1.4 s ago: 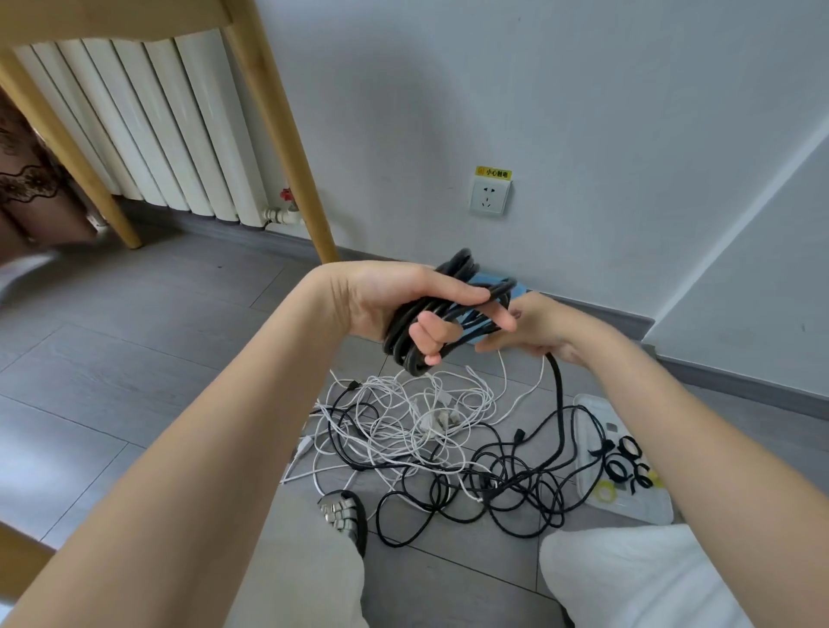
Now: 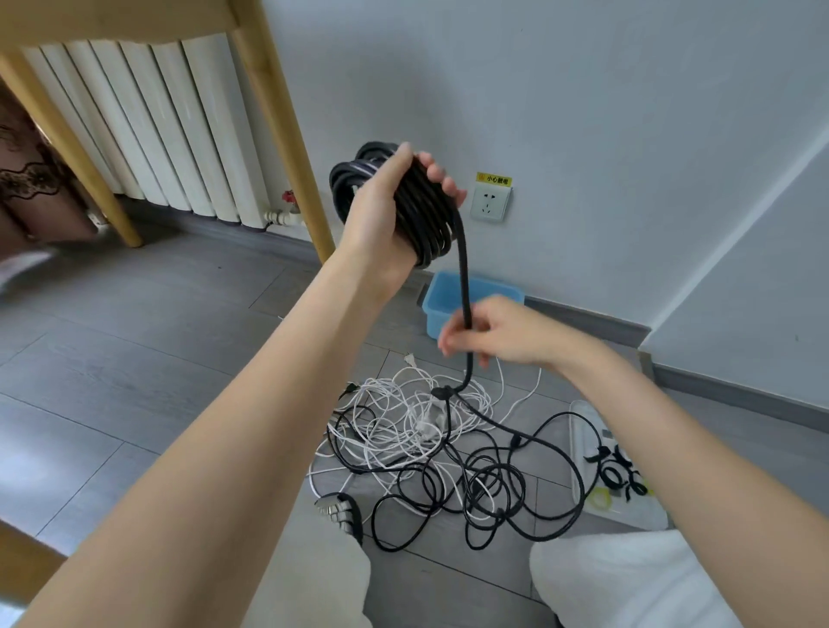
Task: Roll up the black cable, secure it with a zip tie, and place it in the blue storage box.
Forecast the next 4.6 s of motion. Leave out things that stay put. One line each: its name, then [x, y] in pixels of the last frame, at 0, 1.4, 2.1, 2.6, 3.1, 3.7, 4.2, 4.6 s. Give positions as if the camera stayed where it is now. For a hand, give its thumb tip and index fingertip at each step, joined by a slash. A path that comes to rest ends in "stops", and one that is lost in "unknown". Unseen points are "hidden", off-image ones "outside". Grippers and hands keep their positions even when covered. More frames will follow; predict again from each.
thick black HDMI cable: [402, 207] [412, 304] [564, 347] [555, 395] [549, 414] stops
black strap tie: hidden hidden hidden [620, 451] [613, 459] [623, 426] [621, 428] [628, 423]
left hand: [416, 148]/[430, 167] [443, 253]/[463, 278] [575, 342]/[565, 332] [558, 380]/[557, 378] [550, 404]/[547, 403] [547, 408]/[546, 404] [546, 404]/[545, 401] [552, 407]/[549, 407]
right hand: [446, 344]/[441, 349] [454, 298]/[431, 261] [562, 311]/[558, 303] [568, 398]/[570, 377] [627, 472]/[614, 466] [635, 428]/[628, 428] [624, 432]/[629, 440] [622, 423]/[623, 430]

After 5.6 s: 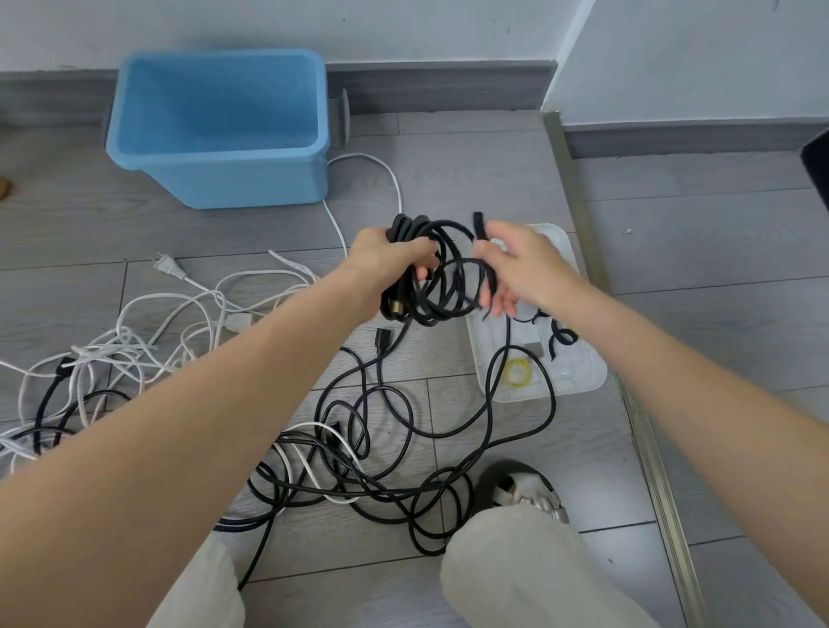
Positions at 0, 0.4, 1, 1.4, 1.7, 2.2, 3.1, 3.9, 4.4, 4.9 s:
thick black HDMI cable: [430, 272] [422, 282] [417, 277] [418, 298] [406, 328] [391, 361] [399, 342] [400, 326] [416, 296] [447, 304]
black strap tie: [483, 253] [525, 237] [415, 268] [428, 265] [411, 271] [411, 309] [381, 269] [376, 273] [538, 261] hidden
left hand: [432, 246]/[429, 250] [427, 264]/[421, 262] [416, 252]/[409, 256] [419, 261]/[407, 268] [420, 273]/[393, 295] [411, 285]/[401, 328] [381, 275]/[401, 293] [376, 265]/[399, 284] [411, 249]/[411, 263] [457, 264]/[459, 274]
right hand: [480, 242]/[468, 250] [520, 230]/[517, 236] [416, 260]/[415, 266] [437, 259]/[444, 251] [410, 276]/[413, 268] [403, 288]/[412, 285] [381, 245]/[397, 251] [383, 252]/[397, 253] [552, 240]/[563, 233] [542, 325]/[536, 330]

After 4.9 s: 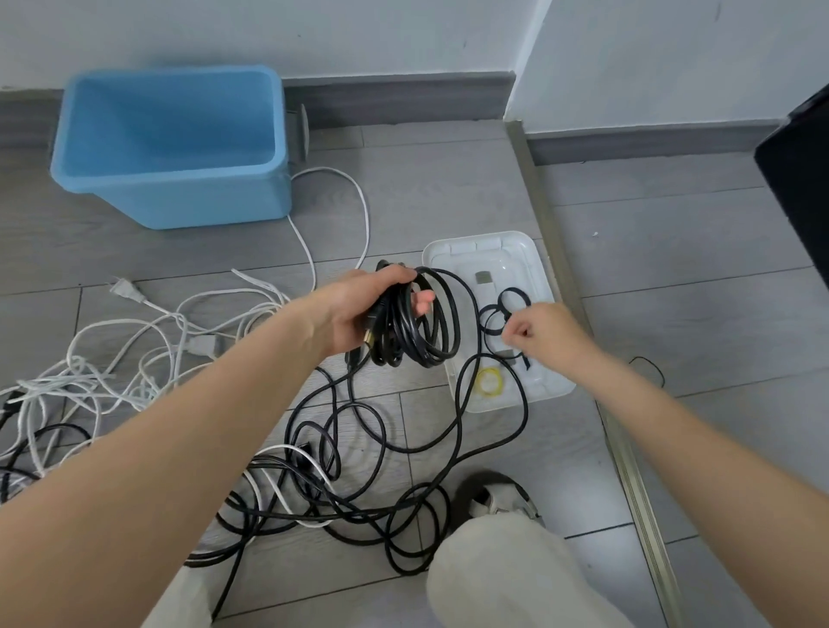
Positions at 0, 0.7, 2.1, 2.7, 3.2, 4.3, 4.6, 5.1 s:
thick black HDMI cable: [412, 317] [399, 311] [409, 320] [403, 320] [408, 326] [388, 314] [350, 301] [322, 326]
wide yellow strap tie: [529, 334] [529, 334] [529, 334] [529, 334] [529, 334] [409, 292] [356, 274] [290, 297]
black strap tie: hidden [515, 277] [546, 268] [513, 286] [528, 318] [521, 324] stops
left hand: [420, 277]/[422, 287] [408, 275]/[399, 282] [419, 287]/[412, 294] [413, 285]/[401, 291] [418, 292]/[404, 296] [419, 276]/[407, 290] [360, 271]/[358, 279] [334, 296]/[326, 306]
right hand: [512, 333]/[507, 338] [521, 269]/[512, 264] [538, 253]/[532, 258] [522, 294]/[508, 286] [551, 326]/[525, 311] [414, 279]/[403, 286] [393, 268]/[393, 272] [350, 230]/[347, 223]

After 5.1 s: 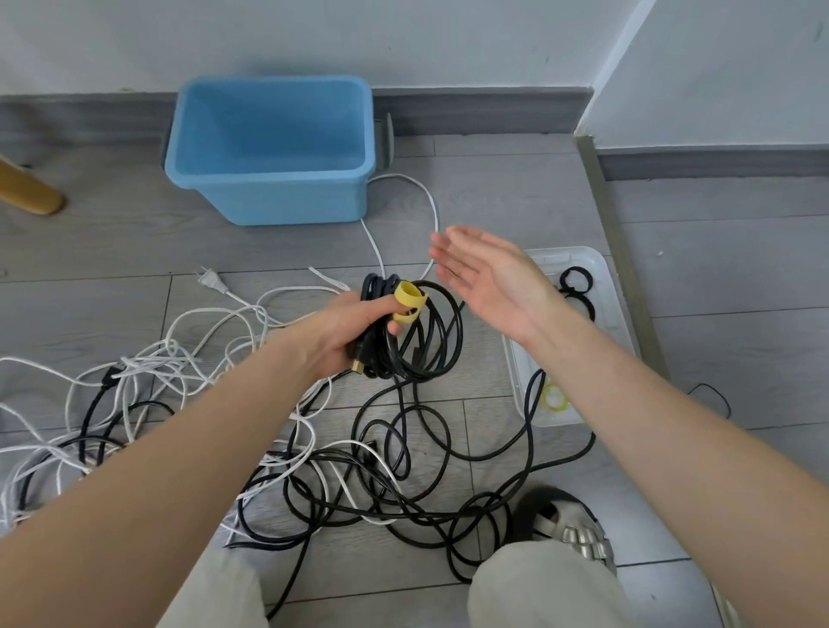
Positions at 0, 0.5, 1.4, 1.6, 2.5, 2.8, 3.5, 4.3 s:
thick black HDMI cable: [408, 329] [391, 340] [385, 350] [396, 353] [394, 408] [404, 396] [385, 383] [433, 376]
wide yellow strap tie: [408, 300] [397, 301] [411, 302] [401, 323] [459, 354] [445, 353] [416, 349] [447, 321]
left hand: [422, 300]/[414, 310] [400, 312]/[395, 317] [368, 312]/[358, 317] [387, 287]/[388, 312] [416, 332]/[403, 376] [421, 324]/[402, 360] [410, 338]/[395, 356] [452, 349]/[436, 358]
right hand: [445, 238]/[444, 231] [395, 289]/[399, 289] [384, 324]/[377, 326] [393, 324]/[380, 326] [395, 369]/[397, 360] [391, 362]/[396, 347] [420, 355]/[422, 337] [426, 308]/[433, 307]

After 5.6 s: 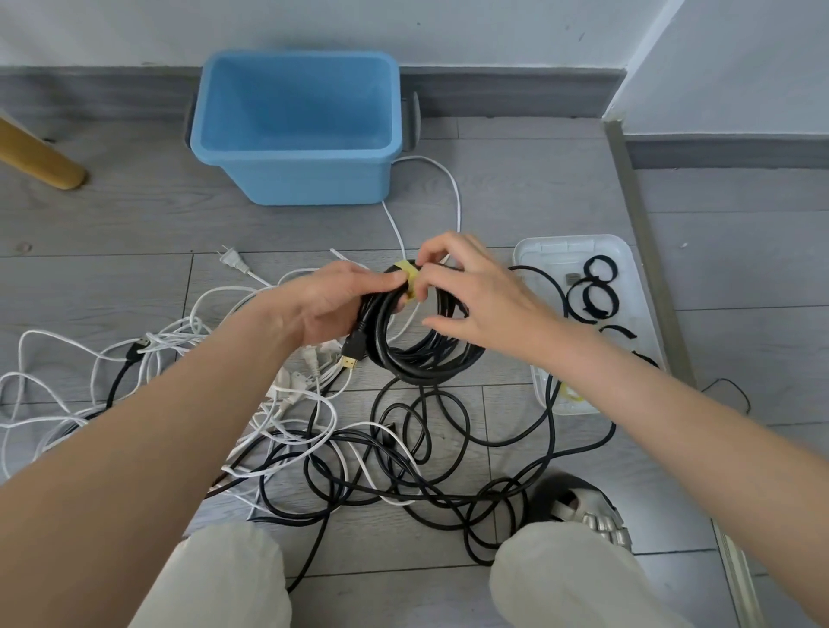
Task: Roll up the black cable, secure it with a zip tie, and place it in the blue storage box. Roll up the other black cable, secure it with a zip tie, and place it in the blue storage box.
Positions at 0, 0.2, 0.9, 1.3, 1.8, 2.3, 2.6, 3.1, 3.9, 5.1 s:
thick black HDMI cable: [420, 324] [423, 328] [420, 354] [423, 361] [411, 324] [357, 125] [317, 97] [310, 139] stops
thinner black cable: [447, 479] [447, 479] [447, 479] [447, 479] [447, 479] [447, 479] [447, 479] [447, 479] [343, 421] hidden
wide yellow strap tie: [408, 274] [411, 279] [412, 300] [421, 304] [398, 275] [383, 88] [343, 71] [335, 138] stops
left hand: [411, 279]/[417, 299] [417, 280]/[420, 301] [417, 291]/[421, 318] [422, 296]/[433, 321] [396, 248]/[415, 291] [264, 171]/[267, 175] [272, 170]/[260, 139] [252, 236]/[268, 216] [118, 391]/[239, 302] unknown
right hand: [424, 317]/[422, 294] [418, 295]/[421, 286] [414, 303]/[429, 305] [410, 318]/[411, 289] [421, 320]/[404, 284] [374, 112]/[394, 112] [324, 77]/[343, 77] [341, 142]/[324, 156] [133, 413]/[93, 393] unknown

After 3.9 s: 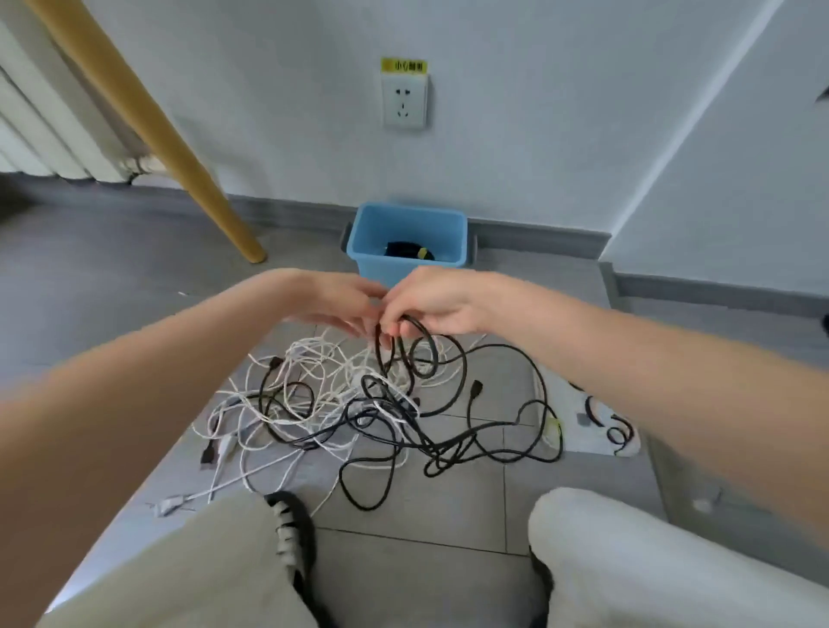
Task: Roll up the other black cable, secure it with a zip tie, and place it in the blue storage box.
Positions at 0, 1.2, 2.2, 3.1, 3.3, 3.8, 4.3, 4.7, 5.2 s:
thinner black cable: [421, 401] [340, 463] [356, 434] [418, 425] [419, 422] [428, 428] [407, 415] [414, 434] [418, 403]
thin yellow loop tie: [553, 430] [553, 430] [553, 430] [490, 412] [515, 380] [566, 418] stops
left hand: [368, 334]/[408, 313] [261, 76]/[296, 126] outside [436, 417]/[441, 417] [431, 418]/[436, 412] [456, 382]/[445, 391] [464, 183]/[486, 263] [395, 70]/[451, 69] [417, 220]/[445, 208]
right hand: [386, 336]/[373, 328] outside [472, 104]/[472, 50] [496, 416]/[501, 423] [529, 381]/[530, 396] [507, 386]/[502, 373] [478, 233]/[471, 266] [445, 281]/[451, 324] [470, 204]/[560, 229]

